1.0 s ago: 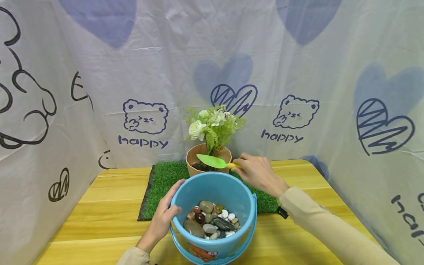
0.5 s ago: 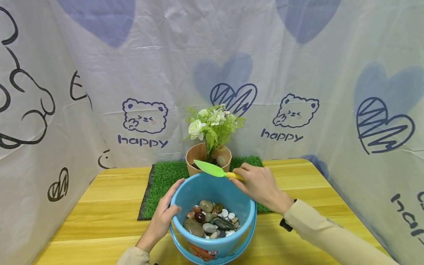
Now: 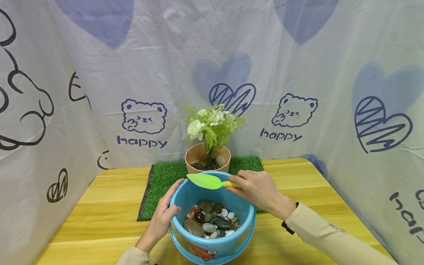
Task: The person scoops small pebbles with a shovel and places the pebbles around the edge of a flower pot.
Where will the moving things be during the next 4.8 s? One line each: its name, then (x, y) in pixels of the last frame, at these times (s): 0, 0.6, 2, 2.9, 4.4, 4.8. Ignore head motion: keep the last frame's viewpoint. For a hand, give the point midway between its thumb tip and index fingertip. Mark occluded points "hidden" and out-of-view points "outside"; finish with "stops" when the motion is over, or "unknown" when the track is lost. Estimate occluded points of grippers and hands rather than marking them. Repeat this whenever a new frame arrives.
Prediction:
green toy shovel with yellow handle: (212, 183) (216, 192) (224, 204) (216, 193) (214, 189) (217, 181)
tan oval pebble: (206, 205) (206, 205) (205, 202) (198, 193) (194, 186) (199, 176)
right hand: (227, 184) (232, 192) (232, 198) (227, 189) (226, 186) (230, 180)

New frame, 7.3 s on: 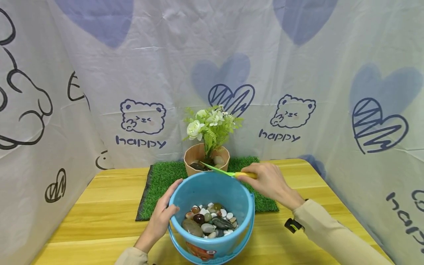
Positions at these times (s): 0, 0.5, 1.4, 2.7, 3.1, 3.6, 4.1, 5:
green toy shovel with yellow handle: (223, 172) (223, 178) (228, 209) (228, 213) (226, 210) (225, 204) (224, 207) (218, 199)
long black pebble: (222, 222) (222, 222) (222, 222) (223, 206) (220, 203) (219, 199) (217, 202) (208, 195)
right hand: (235, 175) (238, 182) (244, 202) (237, 204) (235, 204) (236, 198) (236, 201) (230, 196)

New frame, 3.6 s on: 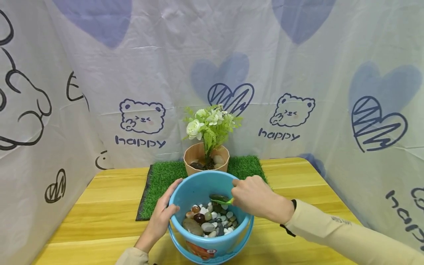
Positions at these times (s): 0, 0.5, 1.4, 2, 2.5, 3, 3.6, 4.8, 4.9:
green toy shovel with yellow handle: (225, 203) (223, 206) (218, 199) (215, 192) (214, 192) (214, 193) (216, 192) (221, 180) (221, 175)
long black pebble: (219, 198) (217, 202) (208, 194) (199, 190) (197, 188) (197, 190) (198, 187) (208, 176) (208, 173)
right hand: (236, 198) (236, 200) (229, 195) (228, 188) (227, 187) (228, 188) (231, 189) (234, 178) (234, 173)

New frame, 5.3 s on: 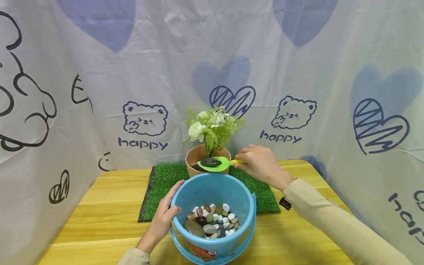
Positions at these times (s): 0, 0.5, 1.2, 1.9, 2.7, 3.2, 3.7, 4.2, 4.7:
green toy shovel with yellow handle: (222, 164) (219, 162) (216, 158) (219, 163) (220, 176) (216, 188) (214, 210) (217, 227) (218, 226)
long black pebble: (211, 162) (208, 160) (197, 161) stops
right hand: (232, 163) (225, 161) (225, 158) (229, 164) (234, 179) (231, 189) (227, 202) (229, 214) (230, 213)

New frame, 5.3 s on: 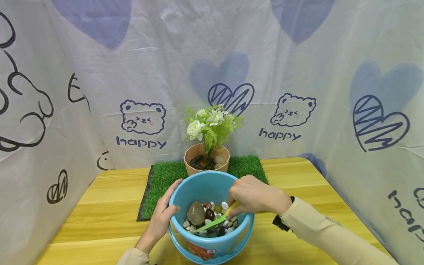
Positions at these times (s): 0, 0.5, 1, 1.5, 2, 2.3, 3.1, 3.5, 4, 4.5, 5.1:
green toy shovel with yellow handle: (216, 222) (217, 213) (216, 203) (213, 198) (211, 196) (211, 193) (215, 192) (218, 182) (220, 168) (224, 167) (224, 168)
large brown pebble: (196, 213) (200, 205) (201, 194) (203, 197) (197, 196) (197, 191) (200, 189) (203, 178) (207, 163) (212, 161) (216, 160)
right hand: (230, 210) (229, 206) (229, 200) (223, 191) (222, 190) (223, 188) (228, 188) (231, 179) (231, 167) (234, 170) (236, 171)

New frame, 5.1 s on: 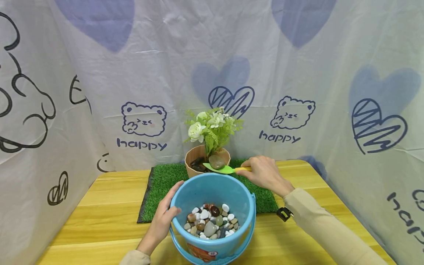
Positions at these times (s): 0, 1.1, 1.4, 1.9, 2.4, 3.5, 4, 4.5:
green toy shovel with yellow handle: (225, 170) (226, 165) (225, 169) (222, 180) (222, 190) (226, 224) (220, 214) (216, 205)
light gray oval pebble: (209, 230) (209, 230) (209, 230) (209, 230) (209, 230) (209, 228) (204, 217) (200, 206)
right hand: (236, 173) (236, 169) (236, 172) (235, 181) (236, 187) (236, 209) (231, 203) (226, 199)

